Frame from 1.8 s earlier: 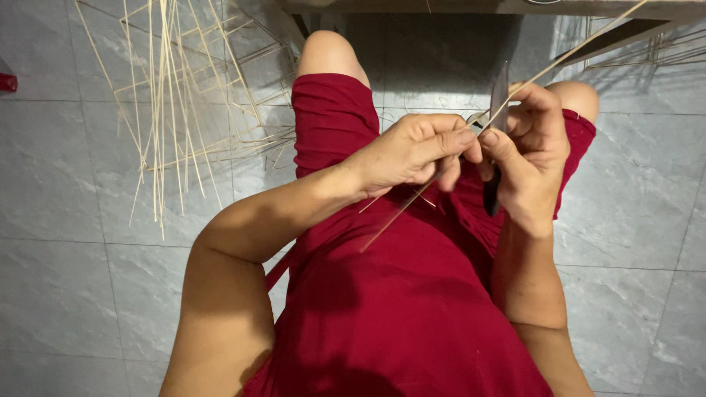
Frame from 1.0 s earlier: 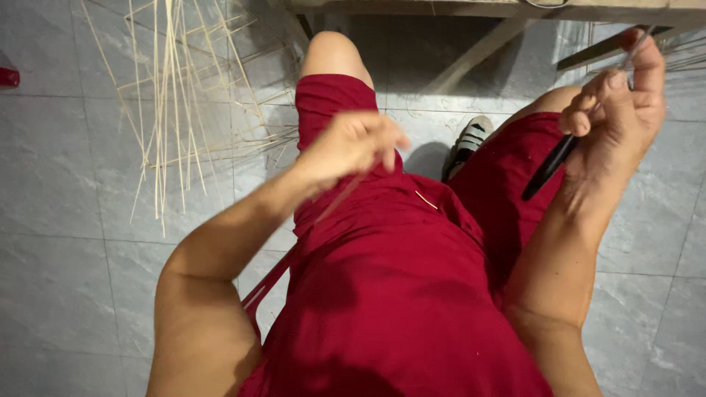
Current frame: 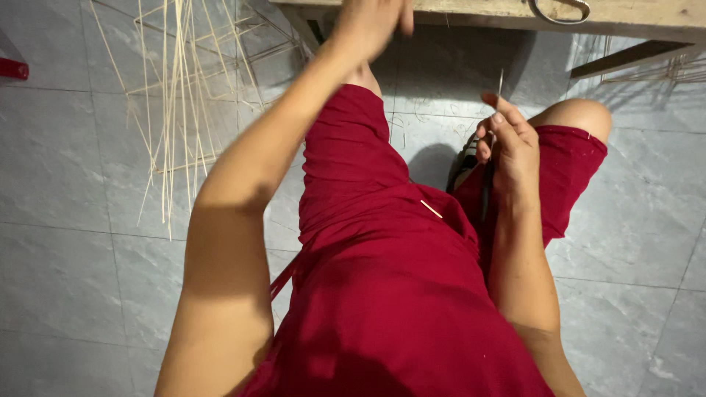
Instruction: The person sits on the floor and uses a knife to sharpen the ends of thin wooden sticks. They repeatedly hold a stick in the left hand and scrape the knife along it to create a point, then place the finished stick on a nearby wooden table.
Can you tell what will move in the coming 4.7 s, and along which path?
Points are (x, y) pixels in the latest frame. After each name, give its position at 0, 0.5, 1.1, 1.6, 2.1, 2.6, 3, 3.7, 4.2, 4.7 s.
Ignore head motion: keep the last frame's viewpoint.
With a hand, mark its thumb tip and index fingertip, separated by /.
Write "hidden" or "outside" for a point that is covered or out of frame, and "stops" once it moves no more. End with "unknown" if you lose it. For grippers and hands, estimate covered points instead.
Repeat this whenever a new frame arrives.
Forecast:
black-handled knife: (494, 141) (490, 161) (508, 163) (490, 169) (488, 169) (515, 153) (499, 160) (537, 145) (604, 132) (683, 162)
thin bamboo stick: (516, 96) (569, 93) (559, 106) (483, 146) (496, 136) (500, 140) (496, 131) (499, 136) (495, 143) (457, 123)
left hand: outside (453, 140)/(459, 151) (452, 162)/(458, 166) (459, 158)/(465, 161) (466, 155)/(460, 159) (452, 168)/(450, 171) (462, 152)/(459, 153) (432, 170)/(425, 172) (409, 183)/(405, 183) (377, 170)/(376, 175)
right hand: (495, 114)/(488, 94) (480, 145)/(484, 113) (501, 153)/(506, 132) (489, 159)/(497, 137) (482, 160)/(491, 138) (512, 142)/(517, 138) (496, 148)/(507, 129) (540, 125)/(549, 124) (619, 92)/(629, 99) (698, 88)/outside

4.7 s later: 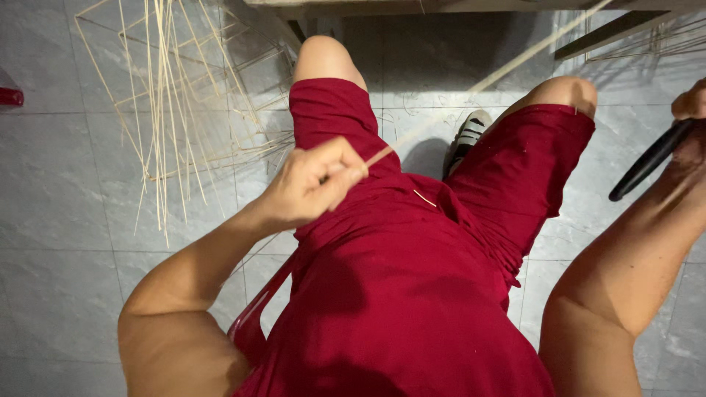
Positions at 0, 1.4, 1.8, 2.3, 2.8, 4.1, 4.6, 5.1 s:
black-handled knife: (675, 138) (538, 133) (632, 113) (471, 175) (550, 111) (552, 106) (583, 107) (549, 95)
thin bamboo stick: (436, 117) (449, 138) (410, 111) (440, 5) (454, 63) (500, 89) (276, 62) (161, 116)
left hand: (361, 170)/(361, 175) (391, 170)/(395, 180) (361, 150)/(366, 157) (400, 11)/(408, 4) (424, 100)/(435, 76) (396, 131)/(397, 133) (263, 95)/(270, 90) (158, 115)/(155, 115)
right hand: (682, 60)/(703, 37) (545, 87)/(545, 86) (671, 40)/(675, 26) (462, 152)/(454, 96) (564, 92)/(557, 57) (562, 69)/(558, 72) (612, 47)/(614, 62) (562, 39)/(558, 32)

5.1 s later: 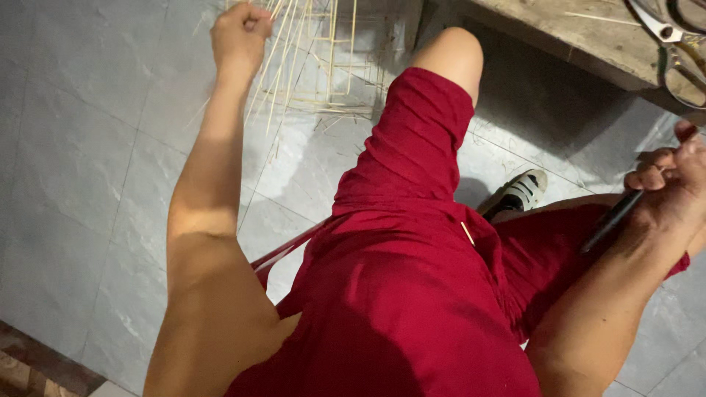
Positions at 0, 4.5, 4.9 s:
black-handled knife: (642, 190) (640, 148) (675, 203)
thin bamboo stick: hidden (638, 71) (675, 139)
left hand: (267, 20)/(264, 18) outside (612, 256)/(647, 276)
right hand: (689, 146)/(686, 137) (603, 141)/(598, 133) (630, 195)/(641, 181)

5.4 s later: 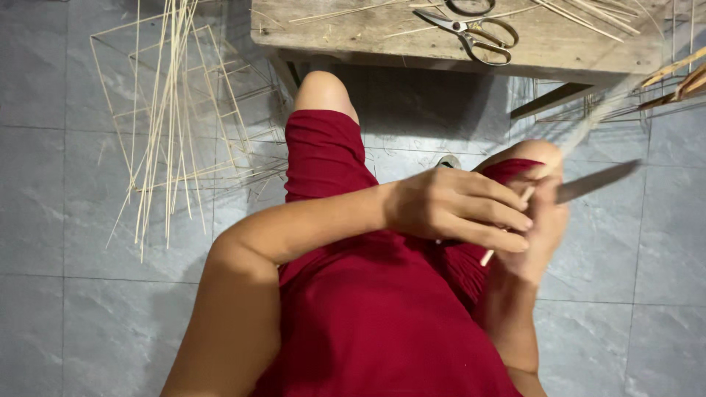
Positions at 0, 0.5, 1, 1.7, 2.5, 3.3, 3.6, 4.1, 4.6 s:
black-handled knife: (557, 195) (407, 220) (464, 189) (477, 168) (476, 170) (478, 170) (475, 169) (474, 163) (481, 158)
thin bamboo stick: (574, 141) (404, 149) (437, 106) (468, 122) (465, 125) (468, 124) (469, 125) (466, 123) (468, 114)
left hand: (502, 238)/(518, 242) (293, 124)/(299, 119) (440, 121)/(455, 84) (459, 135)/(476, 109) (464, 136)/(478, 110) (450, 131)/(477, 108) (444, 126)/(482, 106) (447, 126)/(475, 102) (451, 128)/(462, 104)
right hand: (552, 186)/(532, 181) (410, 227)/(385, 208) (479, 180)/(457, 146) (490, 165)/(496, 120) (490, 166)/(496, 127) (491, 168)/(500, 129) (488, 166)/(496, 128) (485, 156)/(492, 119) (508, 150)/(490, 106)

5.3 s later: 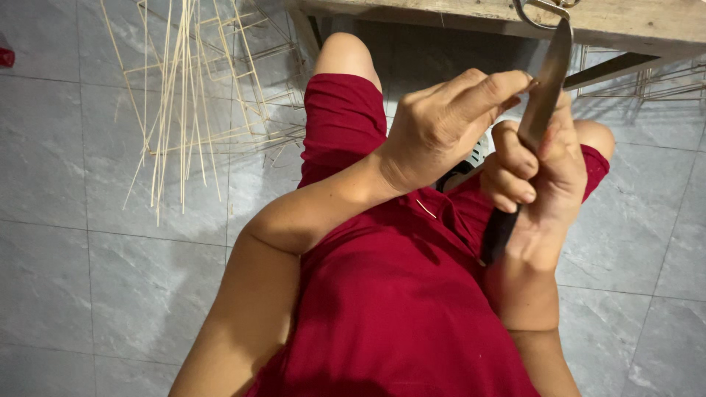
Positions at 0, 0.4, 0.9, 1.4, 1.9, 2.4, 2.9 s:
black-handled knife: (529, 141) (527, 139) (509, 143) (523, 142) (491, 124) (490, 127) (473, 147)
thin bamboo stick: (529, 85) (521, 89) (499, 105) (512, 91) (499, 67) (510, 77) (483, 114)
left hand: (501, 99)/(522, 76) (506, 101)/(511, 85) (504, 91)/(502, 97) (495, 71)/(487, 74) (488, 61)/(486, 64) (483, 71)/(480, 79) (450, 122)/(450, 117)
right hand: (566, 130)/(545, 99) (558, 124)/(523, 120) (543, 137)/(517, 94) (554, 123)/(506, 111) (486, 128)/(513, 75) (500, 122)/(557, 83) (464, 147)/(493, 92)

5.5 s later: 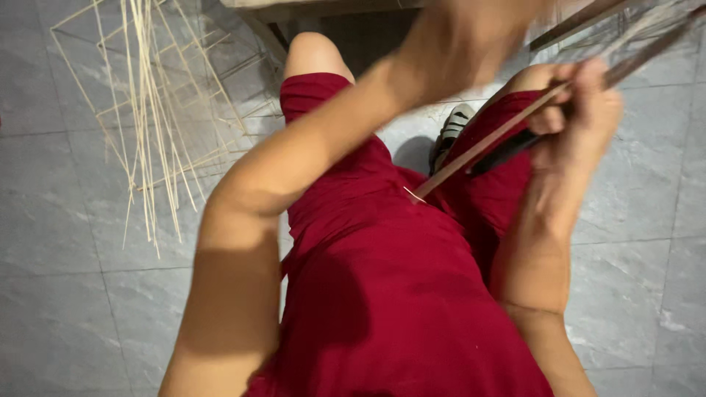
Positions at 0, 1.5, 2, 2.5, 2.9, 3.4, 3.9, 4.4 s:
black-handled knife: (579, 94) (486, 142) (485, 137) (484, 140) (488, 140) (486, 141) (480, 124) (474, 133)
thin bamboo stick: (557, 92) (558, 31) (560, 29) (559, 26) (563, 28) (559, 30) (562, 24) (568, 76)
left hand: (512, 78)/(548, 68) (463, 90)/(471, 68) (465, 86)/(473, 63) (461, 85)/(472, 65) (462, 84)/(470, 69) (461, 88)/(468, 75) (461, 86)/(466, 68) (459, 79)/(456, 86)
right hand: (596, 66)/(568, 85) (509, 117)/(499, 80) (508, 114)/(504, 83) (505, 115)/(500, 81) (509, 112)/(501, 75) (508, 115)/(496, 85) (501, 95)/(493, 80) (499, 101)/(489, 93)

